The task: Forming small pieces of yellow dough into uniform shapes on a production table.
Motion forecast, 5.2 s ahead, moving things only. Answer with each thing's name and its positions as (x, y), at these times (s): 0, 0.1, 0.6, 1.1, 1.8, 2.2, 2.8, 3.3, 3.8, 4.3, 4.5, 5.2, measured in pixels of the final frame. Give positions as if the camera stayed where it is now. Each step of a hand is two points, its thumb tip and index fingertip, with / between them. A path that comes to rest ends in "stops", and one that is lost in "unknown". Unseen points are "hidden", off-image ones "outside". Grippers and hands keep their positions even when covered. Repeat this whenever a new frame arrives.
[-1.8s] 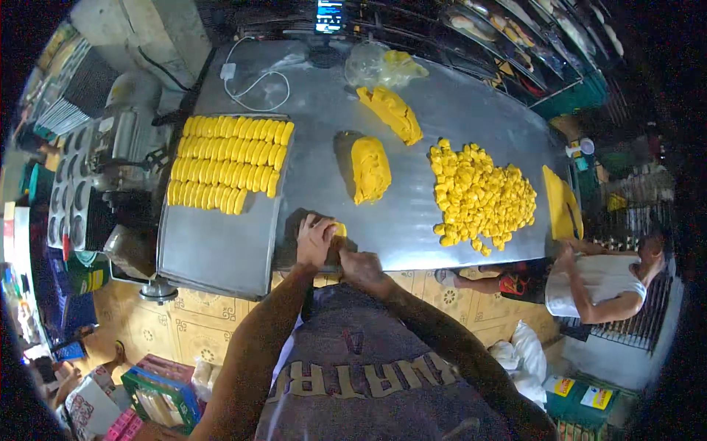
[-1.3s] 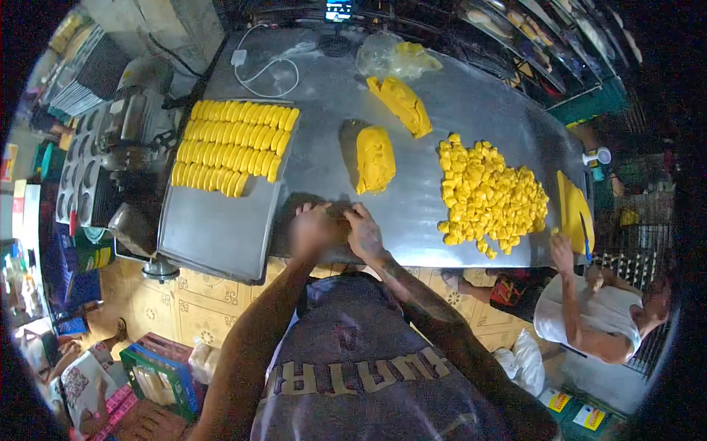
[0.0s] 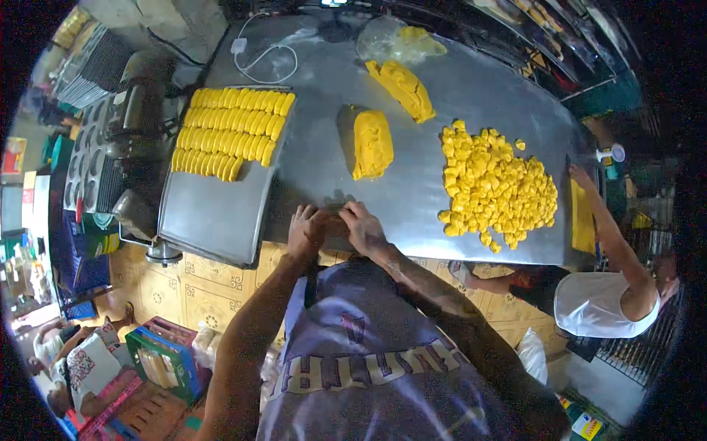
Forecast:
small yellow dough piece: (334, 225) (332, 225) (336, 225) (239, 165) (242, 171) stops
small yellow dough piece: hidden hidden hidden hidden (424, 208) (330, 219) (325, 204) (324, 207) (330, 208) (338, 200) stops
left hand: (323, 229)/(329, 216) (325, 230)/(329, 216) (333, 227)/(332, 217) (251, 172)/(237, 161) (291, 218)/(295, 212) (312, 235)/(313, 218) (339, 249)/(328, 215) (336, 257)/(333, 221) (333, 262)/(336, 225) (345, 248)/(343, 222) (354, 246)/(346, 213) (325, 206)/(322, 193)
right hand: (351, 226)/(344, 214) (349, 226)/(343, 216) (357, 229)/(357, 212) (359, 242)/(360, 234) (417, 209)/(423, 200) (332, 218)/(331, 212) (321, 201)/(326, 193) (321, 195)/(329, 189) (359, 182)/(363, 174) (364, 177)/(364, 173) (362, 175)/(363, 170) (337, 219)/(341, 208)

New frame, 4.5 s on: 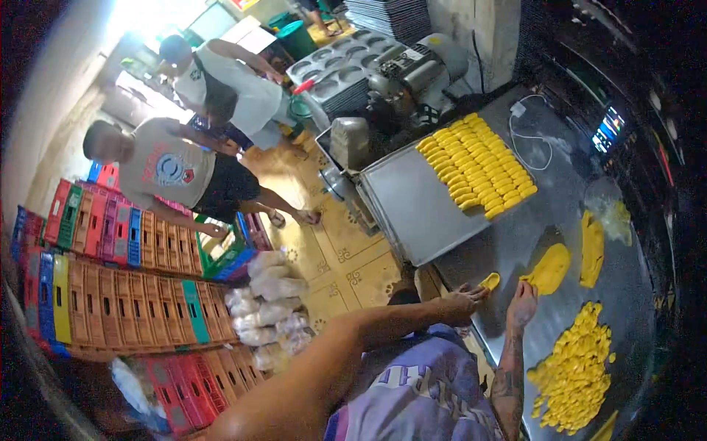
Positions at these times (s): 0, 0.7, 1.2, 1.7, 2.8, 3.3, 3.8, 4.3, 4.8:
small yellow dough piece: (489, 282) (493, 282) (487, 286) (494, 294) (485, 297) (485, 294) (483, 301) (486, 310) (474, 211)
left hand: (467, 324)/(485, 298) (487, 281)/(493, 271) (480, 283)/(484, 279) (485, 292)/(486, 288) (476, 294)/(484, 283) (474, 290)/(480, 283) (469, 296)/(479, 286) (475, 303)/(484, 294) (472, 221)/(470, 212)
right hand: (521, 284)/(523, 282) (479, 296)/(488, 292) (496, 292)/(498, 283) (495, 299)/(496, 289) (492, 301)/(492, 292) (494, 302)/(494, 290) (490, 305)/(491, 296) (485, 320)/(496, 306) (492, 329)/(498, 324)

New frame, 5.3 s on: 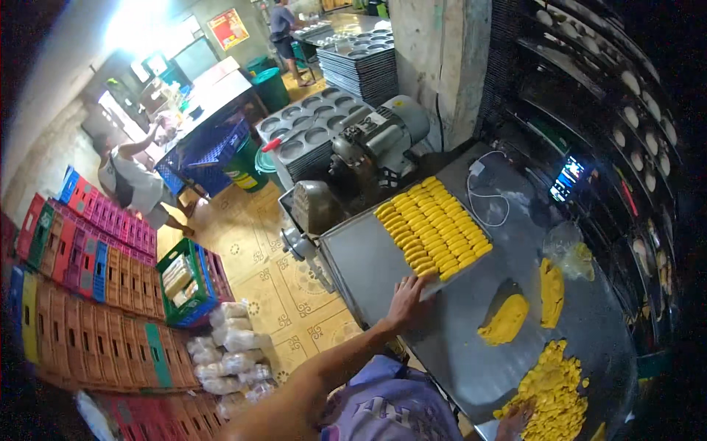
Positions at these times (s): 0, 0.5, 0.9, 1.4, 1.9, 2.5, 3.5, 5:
small yellow dough piece: hidden (505, 403) (446, 342) (443, 335) (440, 335) (445, 338) (440, 337) (438, 341)
left hand: (430, 296)/(424, 280) (417, 350)/(418, 341) (427, 348)/(434, 336) (430, 359)/(441, 336) (427, 362)/(438, 344) (417, 369)/(435, 355) (414, 372)/(420, 366) (440, 327)/(441, 323)
right hand: (510, 407)/(529, 398) (505, 402)/(514, 395) (445, 347)/(449, 340) (445, 331)/(450, 327) (444, 324)/(451, 324) (498, 336)/(508, 333) (464, 346)/(464, 343) (446, 344)/(451, 340)

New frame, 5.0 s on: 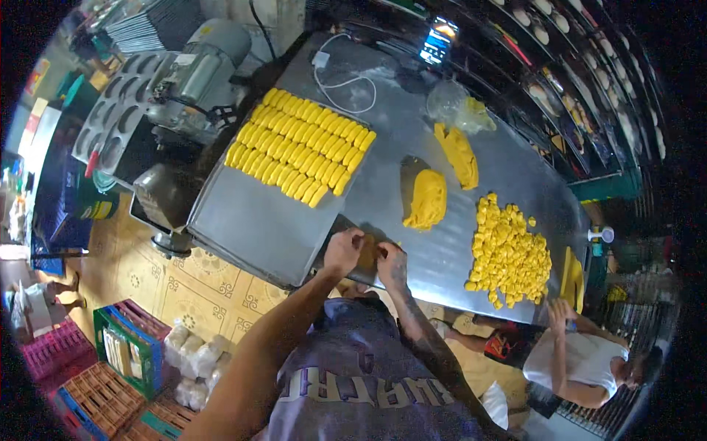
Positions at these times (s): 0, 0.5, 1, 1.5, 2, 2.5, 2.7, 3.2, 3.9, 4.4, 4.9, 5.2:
small yellow dough piece: (368, 252) (366, 249) (362, 250) (377, 250) (368, 249) (363, 258) (366, 254) (366, 263) (368, 264) (367, 266) (329, 195) (329, 193)
left hand: (361, 239)/(361, 234) (354, 240)/(352, 235) (349, 241)/(348, 235) (375, 242)/(369, 231) (356, 235)/(359, 233) (360, 254)/(360, 242) (357, 254)/(357, 244) (361, 259)/(365, 251) (356, 261)/(358, 249) (357, 262)/(351, 252) (323, 205)/(317, 200) (321, 208)/(315, 197)
right hand: (378, 251)/(380, 244) (366, 267)/(370, 259) (395, 244)/(397, 236) (374, 262)/(380, 249) (376, 245)/(373, 238) (373, 256)/(367, 243) (376, 258)/(371, 243) (381, 261)/(371, 247) (381, 257)/(371, 250) (378, 261)/(370, 249) (408, 269)/(411, 258) (406, 277)/(410, 268)

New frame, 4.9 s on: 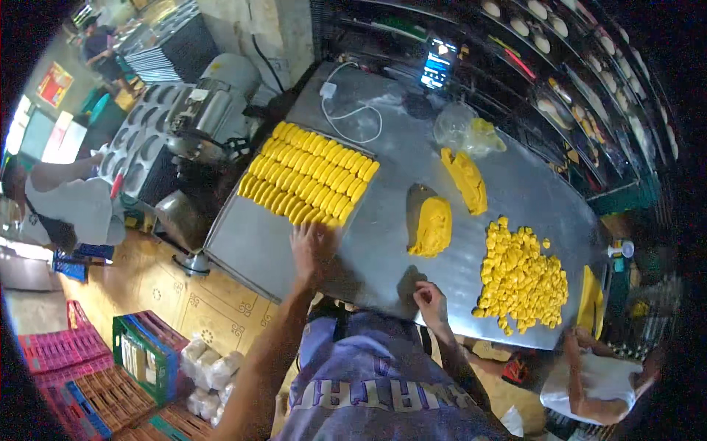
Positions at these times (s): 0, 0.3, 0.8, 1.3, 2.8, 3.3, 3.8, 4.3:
small yellow dough piece: hidden hidden (485, 270) (422, 282) (383, 277) (386, 279) (383, 278) (389, 279)
left hand: (329, 233)/(324, 229) (328, 236)/(322, 226) (316, 256)/(313, 247) (371, 290)/(372, 279) (380, 319)/(384, 294) (385, 319)/(386, 292) (385, 324)/(387, 297) (388, 275)/(390, 262)
right hand: (416, 296)/(418, 285) (413, 304)/(417, 295) (480, 273)/(486, 266) (421, 287)/(428, 279) (386, 265)/(396, 264) (421, 252)/(428, 247) (390, 276)/(389, 270) (374, 309)/(381, 294)

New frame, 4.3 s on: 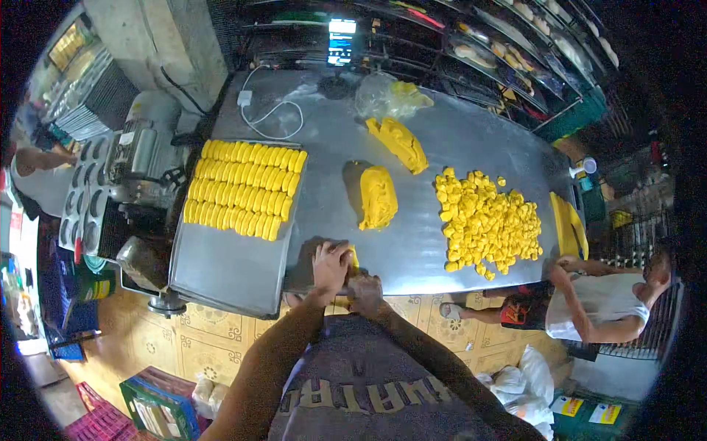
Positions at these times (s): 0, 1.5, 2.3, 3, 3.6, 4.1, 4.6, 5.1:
small yellow dough piece: (352, 260) (353, 272) (347, 274) (359, 274) (284, 230) stops
small yellow dough piece: hidden hidden hidden hidden hidden hidden (439, 187) (352, 268)
left hand: (349, 257)/(347, 244) (345, 270)/(345, 263) (336, 275)/(335, 266) (349, 276)/(349, 265) (287, 236)/(276, 228) (266, 247)/(260, 237) (274, 277)/(269, 271) (323, 280)/(326, 269)
right hand: (349, 294)/(350, 278) (365, 272)/(357, 260) (361, 266)/(350, 260) (375, 275)/(369, 255) (371, 283)/(371, 273) (428, 247)/(428, 237) (437, 189)/(438, 183) (354, 269)/(352, 260)

